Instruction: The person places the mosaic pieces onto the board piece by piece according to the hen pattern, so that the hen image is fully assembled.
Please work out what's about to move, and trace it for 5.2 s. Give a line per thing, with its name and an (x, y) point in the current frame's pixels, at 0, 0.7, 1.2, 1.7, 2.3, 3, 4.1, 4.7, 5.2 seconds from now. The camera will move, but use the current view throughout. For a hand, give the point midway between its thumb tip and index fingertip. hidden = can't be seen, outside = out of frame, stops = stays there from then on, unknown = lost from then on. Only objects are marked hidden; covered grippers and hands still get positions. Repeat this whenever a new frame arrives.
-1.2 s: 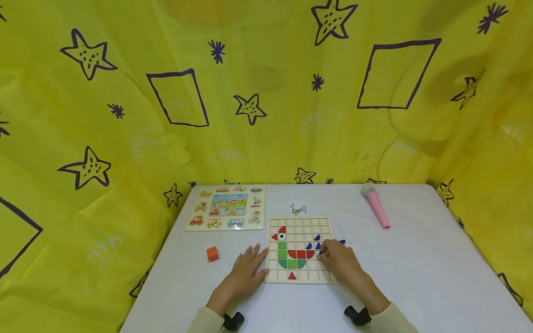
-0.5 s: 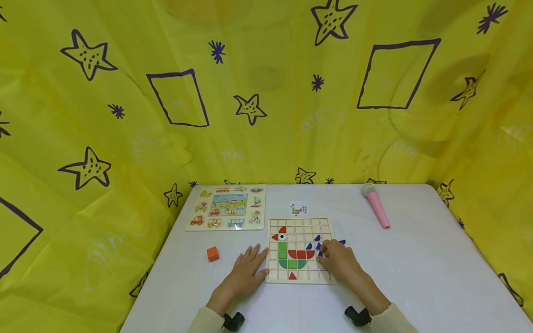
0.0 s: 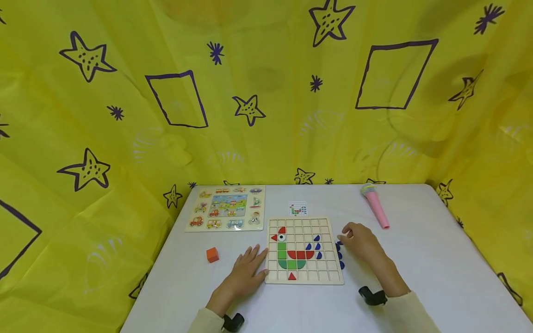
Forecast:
blue semicircle mosaic piece: (341, 241) (342, 237) (343, 236) (337, 233) (325, 235) stops
blue semicircle mosaic piece: (338, 247) (338, 247) (338, 247) (338, 247) hidden hidden (340, 245) (343, 242) (350, 239)
right hand: (345, 239) (348, 241) (349, 241) (342, 238) (329, 240) (331, 241) (348, 244) (349, 243) (356, 238)

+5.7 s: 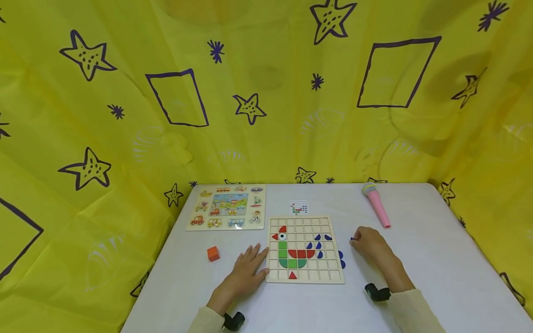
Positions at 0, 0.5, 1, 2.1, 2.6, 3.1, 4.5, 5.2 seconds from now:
blue semicircle mosaic piece: (352, 239) (343, 238) (328, 243) stops
right hand: (359, 244) (348, 244) (332, 248) (335, 250) (335, 249) (335, 250) (347, 248) (347, 255)

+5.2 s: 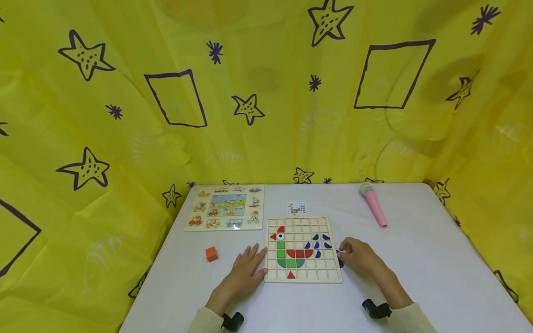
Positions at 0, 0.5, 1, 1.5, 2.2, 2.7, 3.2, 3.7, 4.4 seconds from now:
blue semicircle mosaic piece: (339, 253) (348, 251) (348, 246) (356, 243) (360, 243) (357, 244) (343, 246) (327, 251) (329, 254)
right hand: (344, 254) (354, 249) (354, 250) (363, 245) (367, 247) (365, 249) (349, 252) (334, 256) (335, 258)

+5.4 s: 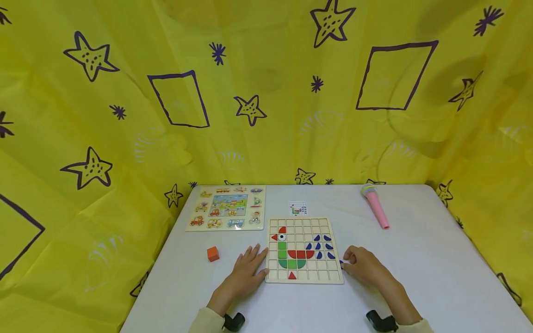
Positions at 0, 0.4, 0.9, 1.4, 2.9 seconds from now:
blue semicircle mosaic piece: (343, 265) (347, 260) (347, 256) (350, 256) (332, 262)
right hand: (348, 264) (350, 262) (354, 260) (357, 258) (338, 266)

